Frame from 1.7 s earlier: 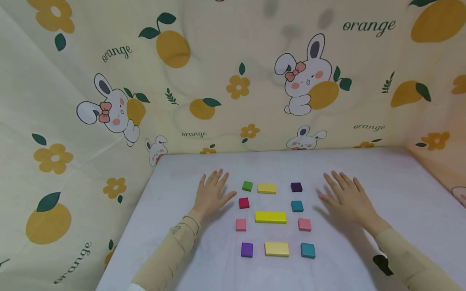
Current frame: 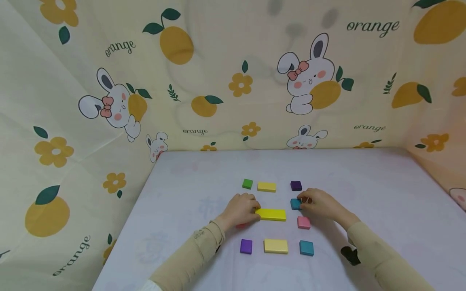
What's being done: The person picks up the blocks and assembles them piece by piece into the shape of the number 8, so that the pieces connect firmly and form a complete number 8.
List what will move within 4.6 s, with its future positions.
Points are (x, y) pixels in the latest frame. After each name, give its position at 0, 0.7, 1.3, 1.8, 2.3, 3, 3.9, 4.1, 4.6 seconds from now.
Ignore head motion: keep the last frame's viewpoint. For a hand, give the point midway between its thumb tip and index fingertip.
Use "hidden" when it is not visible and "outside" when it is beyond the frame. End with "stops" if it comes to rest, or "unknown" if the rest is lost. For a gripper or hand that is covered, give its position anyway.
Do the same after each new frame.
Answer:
right hand: (302, 204) (295, 206) (291, 208) (302, 202) (298, 200) (296, 200) (312, 222) (311, 222) (304, 221)

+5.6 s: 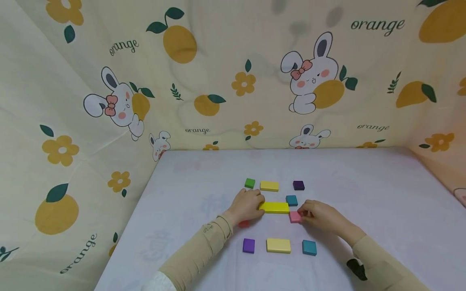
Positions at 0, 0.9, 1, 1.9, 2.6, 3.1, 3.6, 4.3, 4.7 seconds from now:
left hand: (267, 207) (254, 198) (251, 197) (249, 200) (254, 200) (254, 199) (249, 210) (244, 221) (247, 219)

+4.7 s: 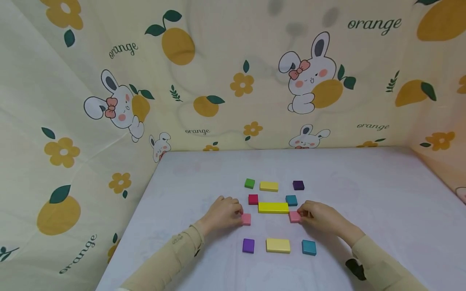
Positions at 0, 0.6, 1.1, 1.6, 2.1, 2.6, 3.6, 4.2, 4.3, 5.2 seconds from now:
teal square block: (309, 247) (309, 247) (309, 247) (309, 247) (309, 247) (308, 247) (300, 235) (293, 229) stops
left hand: (246, 218) (254, 216) (255, 215) (255, 215) (255, 216) (255, 216) (255, 216) (255, 216) (255, 216) (253, 228)
right hand: (303, 218) (303, 218) (303, 218) (302, 217) (304, 218) (312, 242) (308, 239) (302, 232) stops

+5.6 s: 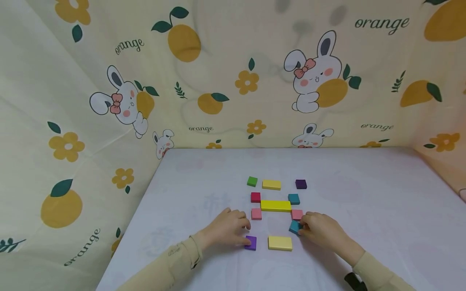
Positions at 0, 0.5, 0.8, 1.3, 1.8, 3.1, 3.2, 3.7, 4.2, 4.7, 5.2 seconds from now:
violet square block: (250, 242) (251, 242) (252, 240) (257, 232) (261, 226) stops
left hand: (253, 237) (252, 241) (253, 240) (258, 234) (263, 229) stops
right hand: (304, 231) (305, 231) (304, 231) (304, 231) (304, 231) (303, 229) (303, 230) (296, 236) (289, 243) (289, 238) (289, 234)

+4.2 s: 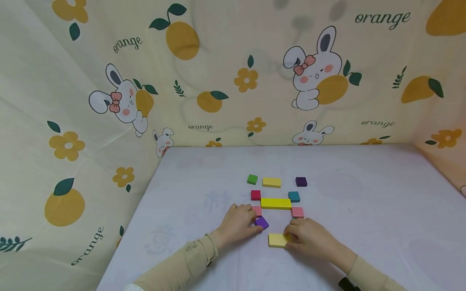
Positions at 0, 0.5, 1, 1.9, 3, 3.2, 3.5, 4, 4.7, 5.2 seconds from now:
dark purple square block: (301, 182) (301, 182) (301, 182) (301, 182) (301, 182) (301, 182) (301, 181) (301, 181) (297, 181) (291, 183)
left hand: (262, 226) (263, 226) (263, 226) (263, 226) (259, 199) (259, 193) stops
right hand: (289, 241) (289, 235) (289, 232) (289, 230) (305, 190) (306, 186) (309, 181) (308, 181) (304, 179) (298, 180)

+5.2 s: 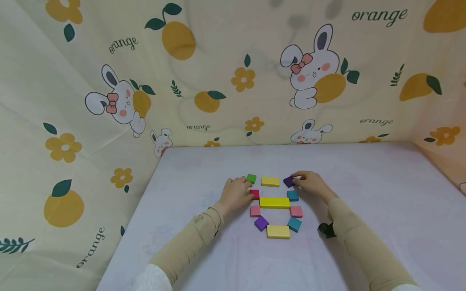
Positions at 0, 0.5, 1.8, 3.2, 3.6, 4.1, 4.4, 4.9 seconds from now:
left hand: (257, 191) (258, 191) (254, 178) (257, 179) (259, 181) stops
right hand: (296, 179) (296, 181) (294, 182) (280, 180) (282, 178) (289, 178) stops

